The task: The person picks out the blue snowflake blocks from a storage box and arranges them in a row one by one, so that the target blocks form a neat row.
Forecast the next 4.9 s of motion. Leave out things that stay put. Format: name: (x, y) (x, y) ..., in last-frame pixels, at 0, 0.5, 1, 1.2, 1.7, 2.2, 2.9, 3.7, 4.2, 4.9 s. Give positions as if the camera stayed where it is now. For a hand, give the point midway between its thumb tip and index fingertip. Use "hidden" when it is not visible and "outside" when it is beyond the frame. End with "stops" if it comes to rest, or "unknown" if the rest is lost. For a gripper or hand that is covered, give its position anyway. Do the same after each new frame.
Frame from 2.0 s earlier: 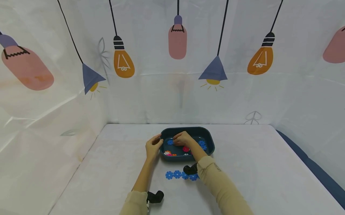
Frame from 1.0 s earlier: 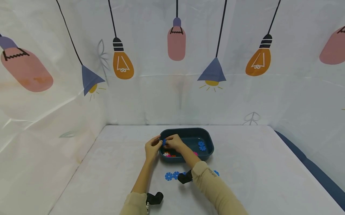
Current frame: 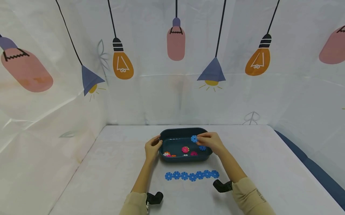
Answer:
blue snowflake block: (194, 139) (212, 147) (222, 157) (225, 161) (228, 171) (224, 173) stops
right hand: (199, 139) (218, 147) (228, 158) (230, 162) (233, 171) (230, 174) (230, 172) (203, 135) (195, 136) (192, 134)

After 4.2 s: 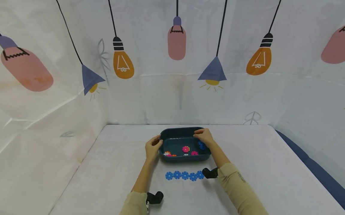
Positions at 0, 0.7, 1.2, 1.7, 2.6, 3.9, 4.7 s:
blue snowflake block: (201, 143) (201, 143) (198, 144) (195, 143) (172, 145) hidden (164, 143)
right hand: (195, 135) (193, 134) (191, 136) (195, 138) (174, 143) (162, 148) (165, 146)

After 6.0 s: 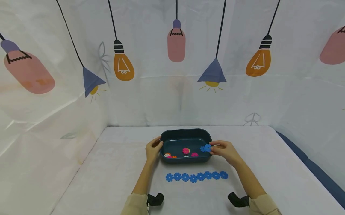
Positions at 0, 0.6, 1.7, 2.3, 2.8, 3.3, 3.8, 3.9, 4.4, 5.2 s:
blue snowflake block: (208, 148) (229, 158) (235, 172) (234, 175) stops
right hand: (212, 148) (234, 159) (242, 173) (240, 176) (238, 176) (238, 173) (215, 146) (209, 143) (194, 152) (199, 147)

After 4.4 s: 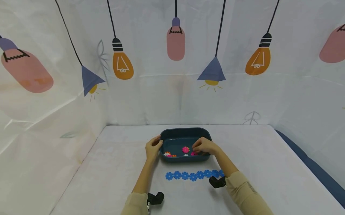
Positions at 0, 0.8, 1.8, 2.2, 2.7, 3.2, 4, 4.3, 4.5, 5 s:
blue snowflake block: hidden hidden (198, 139) (189, 140) (177, 141) (166, 142) (165, 142) (168, 137) (172, 136) (198, 139)
magenta snowflake block: (194, 153) (199, 149) (197, 144) stops
right hand: (194, 150) (199, 146) (202, 137) (194, 139) (179, 141) (170, 141) (165, 141) (170, 137) (175, 135) (203, 138)

